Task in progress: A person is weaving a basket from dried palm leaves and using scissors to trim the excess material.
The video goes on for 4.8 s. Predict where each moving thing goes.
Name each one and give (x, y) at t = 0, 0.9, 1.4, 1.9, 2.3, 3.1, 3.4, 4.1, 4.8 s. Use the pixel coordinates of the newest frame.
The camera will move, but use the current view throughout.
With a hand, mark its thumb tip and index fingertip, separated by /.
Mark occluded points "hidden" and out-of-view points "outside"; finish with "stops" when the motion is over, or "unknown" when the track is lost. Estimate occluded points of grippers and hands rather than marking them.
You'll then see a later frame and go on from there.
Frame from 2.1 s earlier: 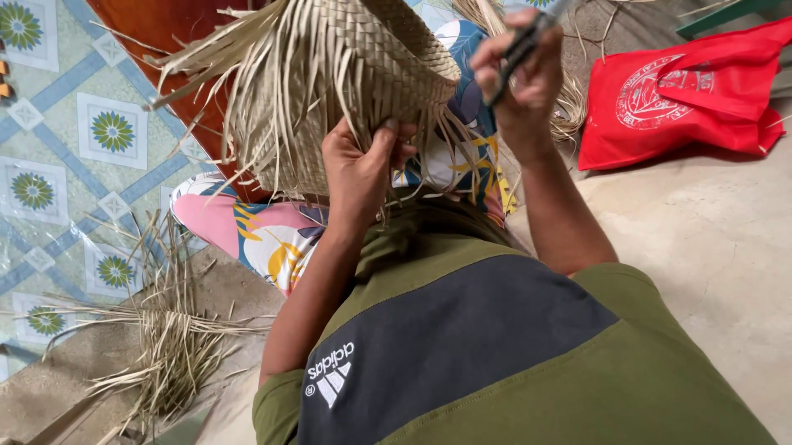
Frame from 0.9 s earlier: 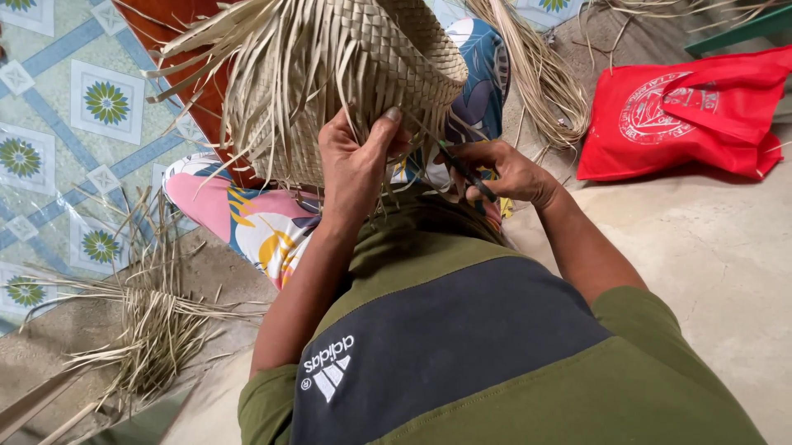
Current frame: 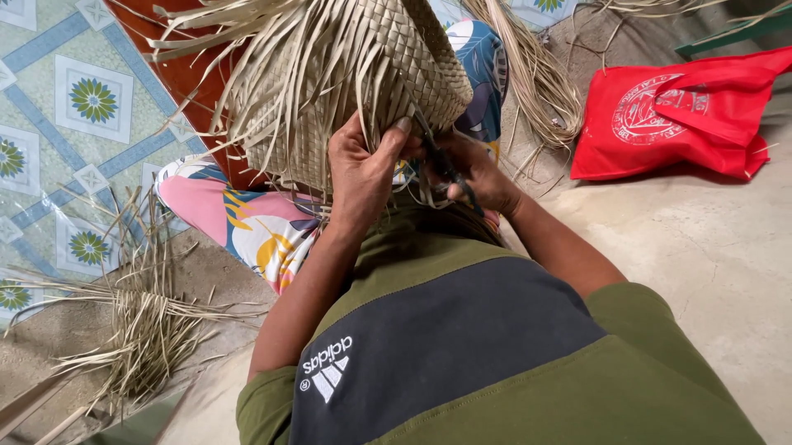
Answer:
woven palm-leaf basket: (349, 80) (350, 82) (343, 81) (330, 86) (328, 89) (332, 87) (338, 83) (347, 86) (331, 87)
black-handled scissors: (438, 155) (449, 182) (446, 179) (438, 172) (440, 168) (432, 158) (426, 160) (431, 161) (498, 170)
left hand: (408, 119)/(406, 120) (395, 117)/(396, 122) (389, 121)/(396, 130) (378, 123)/(386, 148) (374, 123)/(382, 145) (385, 125)/(391, 149) (397, 128)/(394, 145) (402, 138)/(397, 150) (372, 116)/(377, 121)
right hand: (449, 197)/(426, 152) (458, 219)/(434, 180) (453, 216)/(430, 172) (445, 210)/(423, 170) (442, 205)/(429, 155) (443, 201)/(424, 157) (440, 201)/(421, 156) (445, 200)/(429, 158) (521, 200)/(484, 164)

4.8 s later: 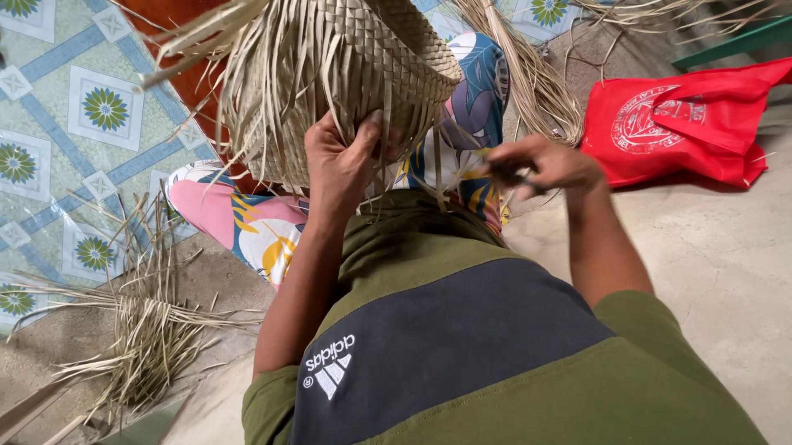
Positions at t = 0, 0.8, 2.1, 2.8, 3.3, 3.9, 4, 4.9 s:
woven palm-leaf basket: (337, 84) (312, 73) (348, 106) (347, 111) (345, 114) (353, 111) (355, 109) (360, 107)
black-handled scissors: (497, 169) (404, 37) (509, 83) (453, 184) (443, 173) (434, 166) stops
left hand: (377, 113)/(381, 119) (338, 124)/(330, 116) (381, 131)/(403, 128) (383, 134)/(400, 162) (394, 146)/(408, 169) stops
right hand: (521, 198)/(483, 163) (377, 83)/(404, 27) (473, 139)/(491, 74) (471, 228)/(447, 196) (454, 206)/(435, 178) (449, 211)/(435, 180) (456, 207)/(434, 190) (440, 214)/(429, 195)

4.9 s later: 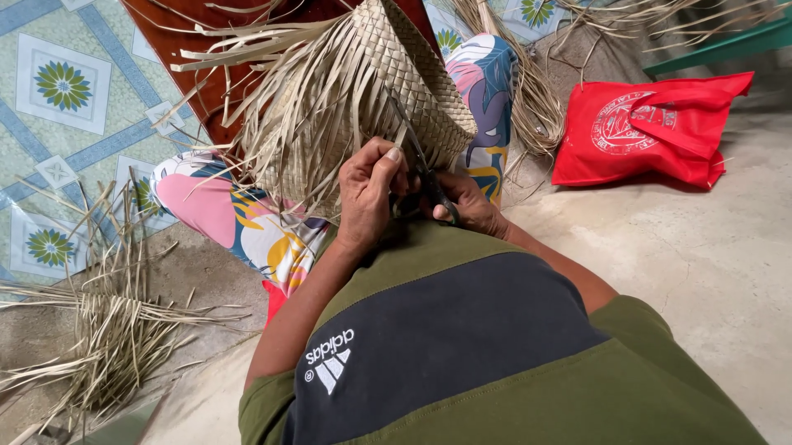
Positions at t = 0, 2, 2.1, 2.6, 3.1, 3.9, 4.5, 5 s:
woven palm-leaf basket: (359, 105) (487, 113) (490, 110) (413, 88) (397, 83) (404, 83) (409, 89) hidden
black-handled scissors: (426, 171) (678, 66) (678, 62) (502, 58) (477, 45) (484, 56) (483, 61) hidden
right hand: (432, 216)/(422, 197) (622, 96)/(657, 61) (619, 87)/(656, 55) (469, 75)/(512, 28) (452, 40)/(472, 23) (453, 74)/(483, 26) (456, 70)/(481, 40) unknown

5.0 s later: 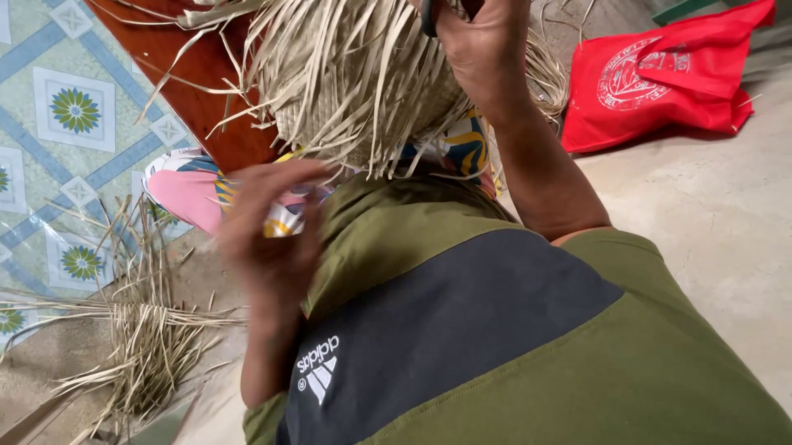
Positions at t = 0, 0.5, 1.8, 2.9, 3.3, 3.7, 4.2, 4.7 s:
black-handled scissors: hidden hidden (475, 169) (467, 152) (473, 149) (470, 143) (462, 143) (461, 146)
left hand: (313, 186)/(312, 161) (414, 134)/(415, 100) (395, 86)/(405, 94) (403, 99)/(411, 106) (398, 97)/(406, 104) (411, 103)/(418, 109) (411, 98)/(418, 105) (414, 99)/(425, 108)

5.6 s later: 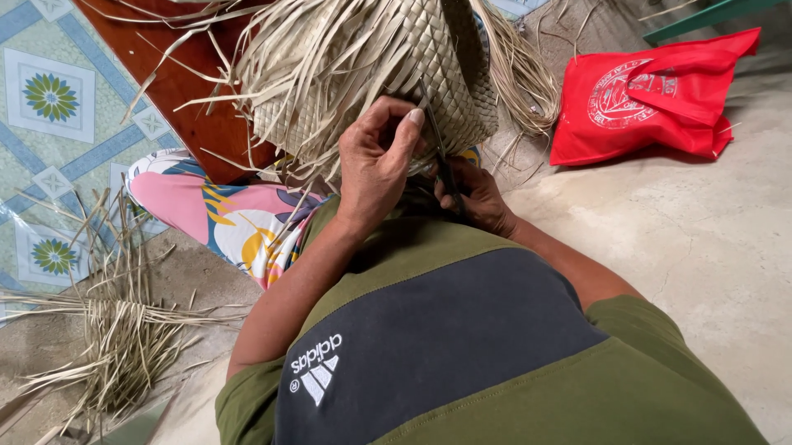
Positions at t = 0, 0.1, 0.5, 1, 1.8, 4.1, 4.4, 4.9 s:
woven palm-leaf basket: (374, 80) (375, 81) (374, 78) (374, 64) (375, 60) (281, 93) (318, 99) (334, 99)
black-handled scissors: (443, 161) (443, 161) (443, 159) (448, 156) (458, 174) (429, 36) (403, 55) (425, 58)
left hand: (417, 112)/(427, 122) (417, 114)/(427, 124) (414, 110)/(426, 120) (419, 110)/(432, 123) (414, 112)/(425, 124) (222, 247)/(188, 209) (337, 150)/(308, 131) (386, 110)/(375, 124)
right hand: (438, 201)/(435, 182) (437, 202)/(436, 184) (439, 195)/(439, 185) (440, 199)/(444, 187) (445, 199)/(450, 178) (402, 16)/(442, 3) (373, 62)/(398, 19) (397, 60)/(414, 30)

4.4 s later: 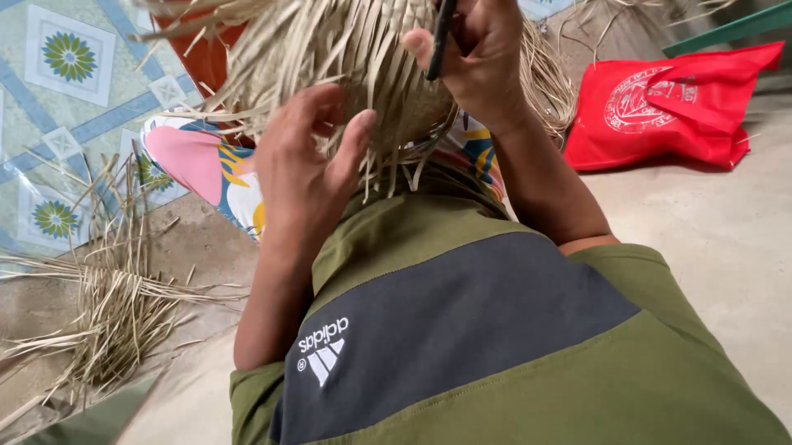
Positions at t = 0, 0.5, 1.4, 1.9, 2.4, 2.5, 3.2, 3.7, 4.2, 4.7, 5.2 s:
woven palm-leaf basket: (353, 68) (365, 73) (362, 67) (377, 69) (368, 71) stops
black-handled scissors: (441, 31) (457, 40) (482, 133) (461, 137) (456, 129) (454, 130) (453, 132) (446, 120) (437, 117) (438, 119) (427, 129)
left hand: (368, 120)/(341, 98) (416, 87)/(402, 102) (405, 73)/(411, 77) (412, 79)/(412, 83) (400, 77)/(405, 75) (395, 81)/(401, 73) (399, 75)/(401, 82) (408, 93)/(404, 90) (405, 101)/(396, 104) (401, 105)/(393, 107) (397, 99)/(403, 93)
right hand: (410, 36)/outside (430, 40)/(449, 11) (498, 173)/(472, 154) (474, 180)/(453, 156) (463, 172)/(447, 145) (461, 172)/(446, 145) (458, 169)/(444, 141) (453, 160)/(438, 139) (445, 158)/(436, 133) (453, 157)/(425, 136) (426, 168)/(421, 136)

